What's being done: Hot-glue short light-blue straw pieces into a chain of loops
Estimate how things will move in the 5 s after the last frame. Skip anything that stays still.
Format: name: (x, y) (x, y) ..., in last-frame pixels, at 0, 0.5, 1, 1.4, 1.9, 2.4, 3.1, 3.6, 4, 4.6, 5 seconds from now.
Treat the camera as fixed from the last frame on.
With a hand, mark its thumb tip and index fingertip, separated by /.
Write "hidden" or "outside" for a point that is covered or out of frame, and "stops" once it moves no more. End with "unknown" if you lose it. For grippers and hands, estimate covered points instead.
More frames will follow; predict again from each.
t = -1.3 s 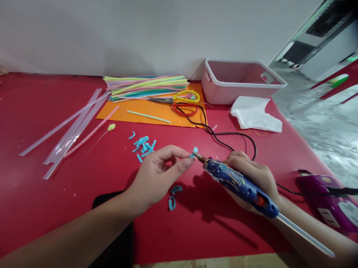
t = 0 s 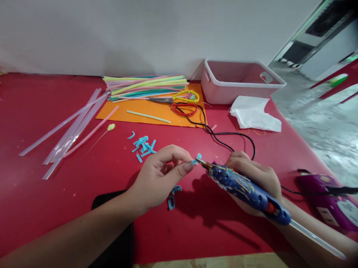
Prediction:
blue hot glue gun: (246, 191) (246, 191) (247, 191) (247, 191) (249, 192) (248, 191) (254, 191) (250, 191) (253, 190) stops

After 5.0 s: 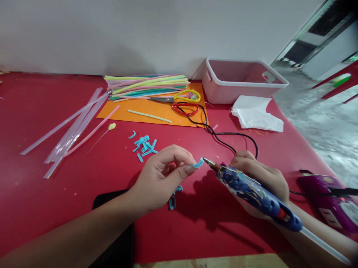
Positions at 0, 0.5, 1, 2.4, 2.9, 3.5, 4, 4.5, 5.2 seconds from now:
blue hot glue gun: (255, 193) (250, 192) (249, 194) (242, 190) (245, 191) (248, 188) (248, 191) (244, 189) (242, 188)
short light-blue straw piece: (199, 163) (198, 164) (199, 163) (197, 157) (199, 158) (199, 162) (195, 156) (197, 158) (194, 156)
right hand: (229, 179)/(229, 181) (226, 181)/(227, 179) (226, 179)/(227, 181) (224, 180)/(222, 178) (225, 178)/(224, 177) (225, 176)/(227, 177) (226, 180)/(225, 179) (225, 179)/(225, 178) (227, 179)/(223, 175)

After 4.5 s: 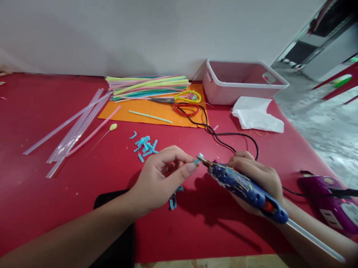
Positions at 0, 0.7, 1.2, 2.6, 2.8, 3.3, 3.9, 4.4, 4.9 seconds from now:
blue hot glue gun: (244, 189) (243, 189) (245, 187) (248, 184) (252, 185) (210, 155) (208, 158) stops
short light-blue straw piece: (199, 159) (195, 156) (196, 156) (197, 159) (197, 158) (196, 156) (211, 181) (216, 185) (216, 192)
left hand: (197, 164)/(193, 172) (191, 163)/(189, 170) (192, 163)/(190, 171) (192, 163)/(191, 168) (192, 162)/(191, 166) (190, 162)/(188, 169) (205, 185)/(204, 190) (206, 187)/(212, 191) (200, 184)/(209, 192)
right hand: (226, 179)/(226, 178) (228, 180)/(224, 175) (226, 178)/(227, 178) (227, 176)/(229, 178) (228, 175)/(230, 176) (225, 168)/(215, 153) (213, 184)/(208, 174) (215, 187)/(211, 177) (213, 196)/(211, 185)

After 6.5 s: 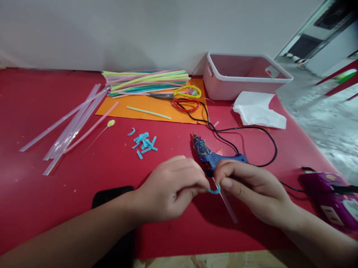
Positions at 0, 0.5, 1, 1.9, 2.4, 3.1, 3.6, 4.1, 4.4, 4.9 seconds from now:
blue hot glue gun: (208, 156) (208, 159) (243, 173) (238, 179) (240, 178) (240, 176) (240, 175) (248, 173) (238, 179) (236, 177)
short light-blue straw piece: (215, 191) (192, 146) (189, 147) (194, 150) stops
left hand: (200, 185)/(208, 194) (193, 151)/(189, 155) (190, 151)/(189, 154) (194, 155)/(193, 159) (192, 155)/(191, 159) (192, 155)/(191, 160) (193, 155)/(191, 161) (192, 155)/(190, 158) (193, 157)/(190, 162) (193, 156)/(187, 164)
right hand: (222, 179)/(217, 186) (226, 165)/(216, 151) (230, 174)/(235, 166) (229, 176)/(223, 166) (229, 173)/(226, 165) (229, 171)/(226, 164) (228, 172)/(226, 164) (232, 169)/(231, 163) (230, 171)/(225, 166) (229, 170)/(225, 165)

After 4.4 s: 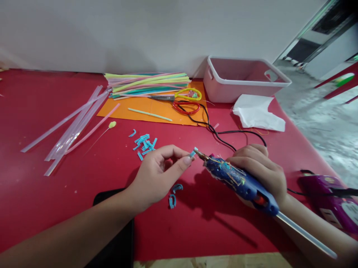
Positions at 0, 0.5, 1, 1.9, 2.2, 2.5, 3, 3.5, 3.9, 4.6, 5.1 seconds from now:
blue hot glue gun: (238, 181) (236, 180) (241, 179) (242, 185) (243, 183) (241, 181) (238, 185) (239, 174) (210, 161) (208, 158) (208, 158)
short light-blue straw piece: (194, 152) (194, 152) (193, 151) (196, 154) (195, 154) (195, 154) (194, 152) (197, 155) (203, 164) (213, 181) (218, 189)
left hand: (194, 159)/(190, 164) (194, 158)/(188, 166) (194, 158)/(192, 164) (195, 160)/(194, 167) (196, 160)/(194, 166) (196, 160)/(195, 166) (194, 158)/(192, 165) (192, 162)/(191, 167) (196, 171)/(199, 177) (206, 186)/(210, 189) (199, 185)/(213, 192)
right hand: (230, 173)/(226, 168) (229, 172)/(225, 167) (231, 174)/(227, 167) (234, 175)/(226, 169) (233, 176)/(227, 169) (231, 174)/(226, 168) (232, 175)/(225, 169) (229, 168)/(227, 162) (231, 165)/(217, 154) (216, 184)/(209, 174) (216, 191)/(213, 184)

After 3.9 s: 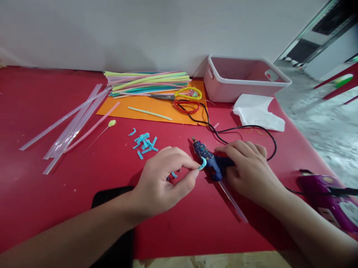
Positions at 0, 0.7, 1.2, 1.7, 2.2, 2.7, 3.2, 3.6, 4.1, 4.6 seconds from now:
blue hot glue gun: (209, 160) (208, 157) (208, 157) (208, 157) (208, 157) (208, 157) (208, 157) (208, 157) (208, 159) (233, 181)
short light-blue straw piece: (203, 163) (213, 180) (218, 188) (216, 203) (219, 206) (227, 203) (222, 200) (211, 171) (191, 146) (192, 150)
left hand: (195, 170)/(198, 176) (205, 185)/(209, 188) (199, 184)/(212, 191) (213, 208)/(217, 208) (206, 197)/(218, 211) (209, 200)/(215, 208) (212, 200)/(217, 204) (206, 177)/(200, 181) (192, 154)/(186, 158) (192, 158)/(184, 165)
right hand: (231, 164)/(217, 153) (215, 183)/(209, 173) (215, 190)/(213, 183) (218, 205)/(219, 205) (221, 202)/(220, 207) (230, 192)/(226, 200) (228, 189)/(225, 198) (226, 167)/(220, 165) (228, 167)/(213, 153) (229, 174)/(221, 167)

